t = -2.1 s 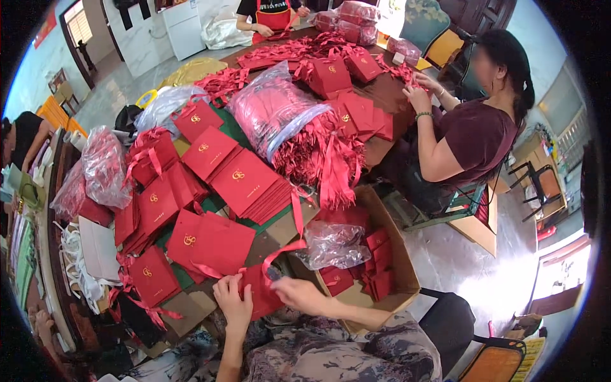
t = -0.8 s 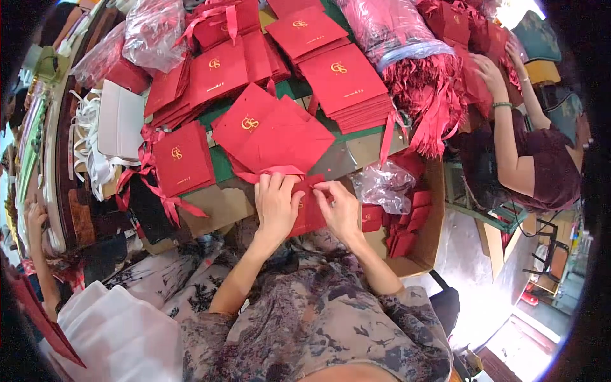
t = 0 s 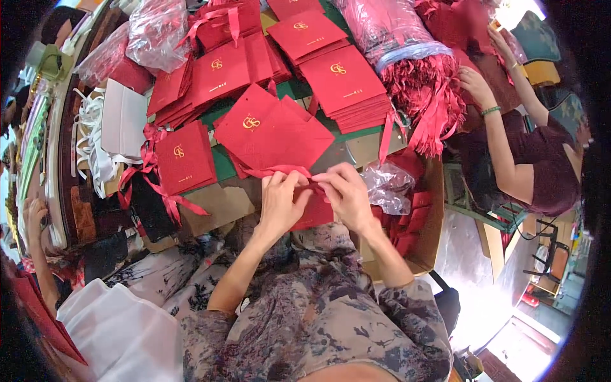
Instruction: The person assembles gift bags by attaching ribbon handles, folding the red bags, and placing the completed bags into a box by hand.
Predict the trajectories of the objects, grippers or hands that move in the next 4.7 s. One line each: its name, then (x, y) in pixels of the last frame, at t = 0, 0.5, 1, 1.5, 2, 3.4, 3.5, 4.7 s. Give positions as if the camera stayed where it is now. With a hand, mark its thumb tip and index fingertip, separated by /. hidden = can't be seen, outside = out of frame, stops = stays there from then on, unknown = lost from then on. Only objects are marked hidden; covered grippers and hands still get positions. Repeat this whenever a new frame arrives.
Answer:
red ribbon handle: (284, 171) (294, 177) (304, 178) (297, 179) (299, 178) (298, 179) (299, 179) (306, 172)
left hand: (308, 192)/(303, 184) (319, 200)/(315, 198) (301, 202)/(301, 189) (286, 203)/(279, 190) (288, 200)/(281, 194) (301, 204)/(298, 199) (301, 204)/(299, 200) (303, 180)/(301, 179)
right hand: (323, 184)/(319, 177) (322, 195)/(318, 192) (356, 162)/(356, 166) (338, 182)/(334, 186) (353, 190)/(351, 185) (311, 189)/(312, 184) (309, 191)/(311, 187) (321, 163)/(325, 160)

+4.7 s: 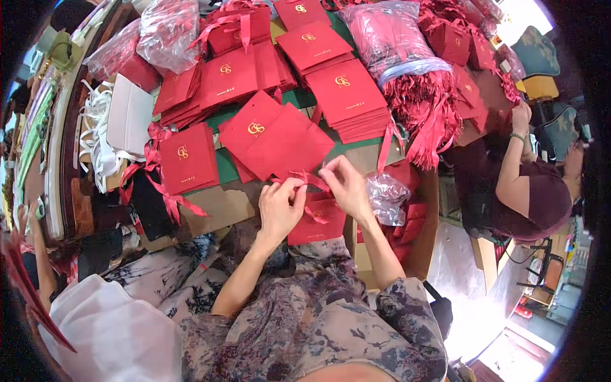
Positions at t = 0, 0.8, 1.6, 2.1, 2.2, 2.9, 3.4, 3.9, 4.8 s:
red gift bag with gold logo: (314, 216) (317, 201) (305, 10) outside (315, 13) (342, 3) stops
red ribbon handle: (307, 180) (310, 166) hidden hidden hidden hidden hidden hidden hidden
bundle of red ribbons: (430, 124) (430, 124) (430, 124) (430, 124) (430, 124) (430, 124) (430, 130) (425, 117) (464, 79)
left hand: (304, 187)/(302, 186) (299, 203)/(290, 189) (283, 29)/(283, 18) outside (289, 8)/(276, 1) (399, 138)/(402, 131) (421, 121)/(420, 111) (410, 100)/(423, 83) (448, 101)/(444, 66)
right hand: (322, 171)/(326, 169) (334, 153)/(329, 150) (394, 165)/(395, 159) (410, 163)/(415, 159) (410, 158)/(418, 155) (418, 155)/(419, 158) (440, 131)/(444, 130) (447, 101)/(443, 101) (486, 91)/(479, 85)

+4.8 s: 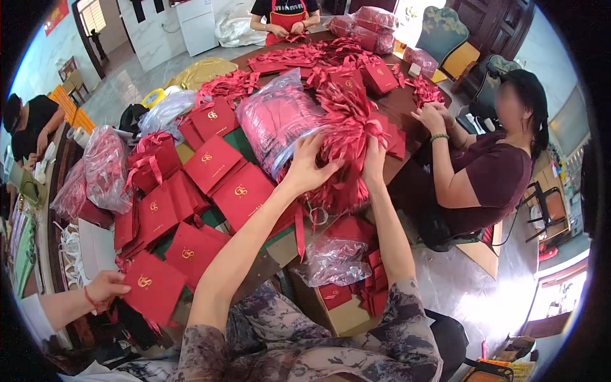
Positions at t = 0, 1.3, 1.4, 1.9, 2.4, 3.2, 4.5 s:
bundle of red ribbons: (347, 129) (290, 144) (301, 144) (300, 171) (304, 190) (301, 187) (294, 197)
left hand: (337, 161)/(322, 129) (308, 161)/(278, 148) (313, 159)/(286, 143) (293, 152)/(276, 152) (295, 191)/(279, 164) (294, 194)/(281, 168) (270, 164)/(265, 160)
right hand: (371, 127)/(362, 126) (316, 162)/(310, 137) (320, 159)/(315, 134) (326, 172)/(315, 149) (328, 192)/(327, 177) (330, 217)/(332, 216) (289, 167)/(287, 162)

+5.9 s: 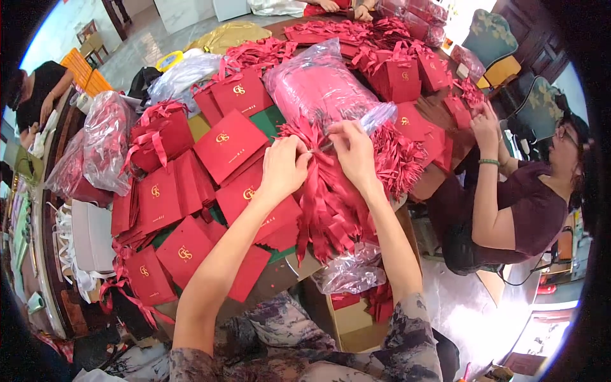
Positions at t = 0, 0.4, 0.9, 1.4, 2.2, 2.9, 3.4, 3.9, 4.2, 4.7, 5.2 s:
bundle of red ribbons: (327, 191) (333, 191) (332, 189) (331, 189) (327, 186) (335, 188) (339, 186) (340, 180) (342, 180) (339, 187) (344, 191)
clear plastic tie strip: (317, 149) (318, 151) (321, 152) (317, 152) (318, 152) (328, 147) (333, 153) (341, 148) (343, 147) (336, 153) (348, 144)
left hand: (309, 154)/(301, 154) (311, 152)/(306, 151) (319, 160)/(307, 154) (309, 157)/(301, 156) (312, 156)/(305, 156) (322, 148)/(316, 146) (310, 161)/(310, 156) (323, 158)/(319, 150) (326, 157)/(322, 153) (328, 146)/(323, 148) (333, 156)/(334, 146)
right hand: (336, 136)/(336, 131) (328, 154)/(324, 149) (329, 149)/(331, 145) (330, 151)/(327, 146) (328, 151)/(332, 149) (342, 150)/(340, 139) (348, 149)/(351, 145) (354, 148)/(356, 145) (356, 147)/(355, 140) (340, 158)/(341, 150) (349, 132)/(351, 138)

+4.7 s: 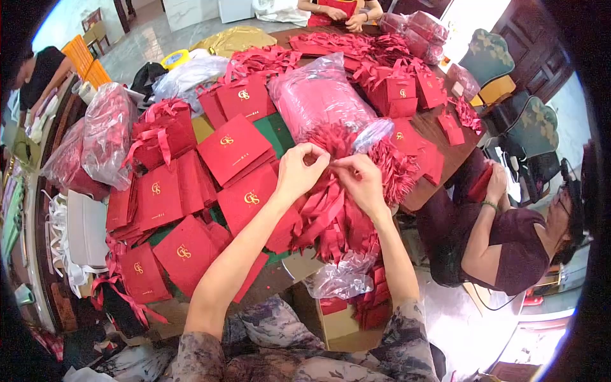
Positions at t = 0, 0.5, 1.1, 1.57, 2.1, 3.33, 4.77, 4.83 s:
bundle of red ribbons: (334, 196) (336, 198) (325, 198) (319, 196) (317, 196) (314, 188) stops
clear plastic tie strip: (333, 163) (345, 156) (349, 141) (381, 145) (430, 146) hidden hidden hidden
left hand: (326, 156)/(321, 158) (331, 166)/(332, 157) (341, 168)/(295, 148) (312, 167)/(296, 151) (303, 153)/(277, 138) (340, 260)/(350, 250) (274, 281)/(276, 266) (267, 286)/(269, 272)
right hand: (337, 168)/(338, 160) (347, 144)/(348, 150) (362, 131)/(358, 136) (416, 133)/(413, 136) (492, 154)/(485, 153) (350, 332)/(348, 333) (336, 210)/(342, 188) (354, 212)/(358, 198)

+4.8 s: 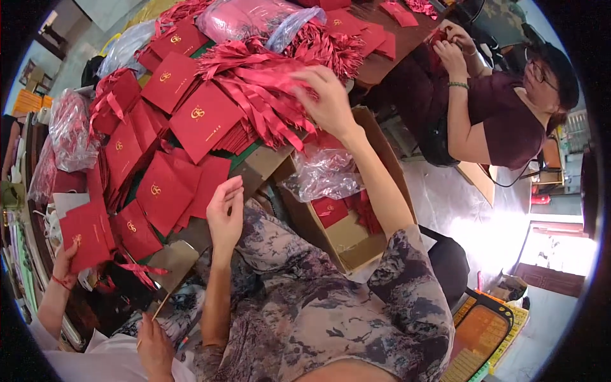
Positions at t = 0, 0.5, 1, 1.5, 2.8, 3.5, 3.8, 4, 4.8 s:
red gift bag with gold logo: (163, 194) (163, 194) (163, 194) (163, 194) (163, 194) (163, 194) (155, 186) (151, 187) (209, 231)
left hand: (240, 193)/(238, 178) (218, 214)/(218, 203) (256, 233)/(259, 224) (255, 243)/(255, 237) (209, 229)/(205, 219) (186, 214)/(153, 192) (172, 199)/(143, 176) (170, 198)/(145, 177) (210, 222)/(184, 207)
right hand: (296, 88)/(294, 72) (337, 164)/(334, 158) (343, 240)/(343, 234) (342, 237)/(343, 236) (346, 196)/(345, 193) (196, 215)/(190, 176) (195, 206)/(193, 172) (199, 206)/(196, 178) (231, 206)/(227, 192)

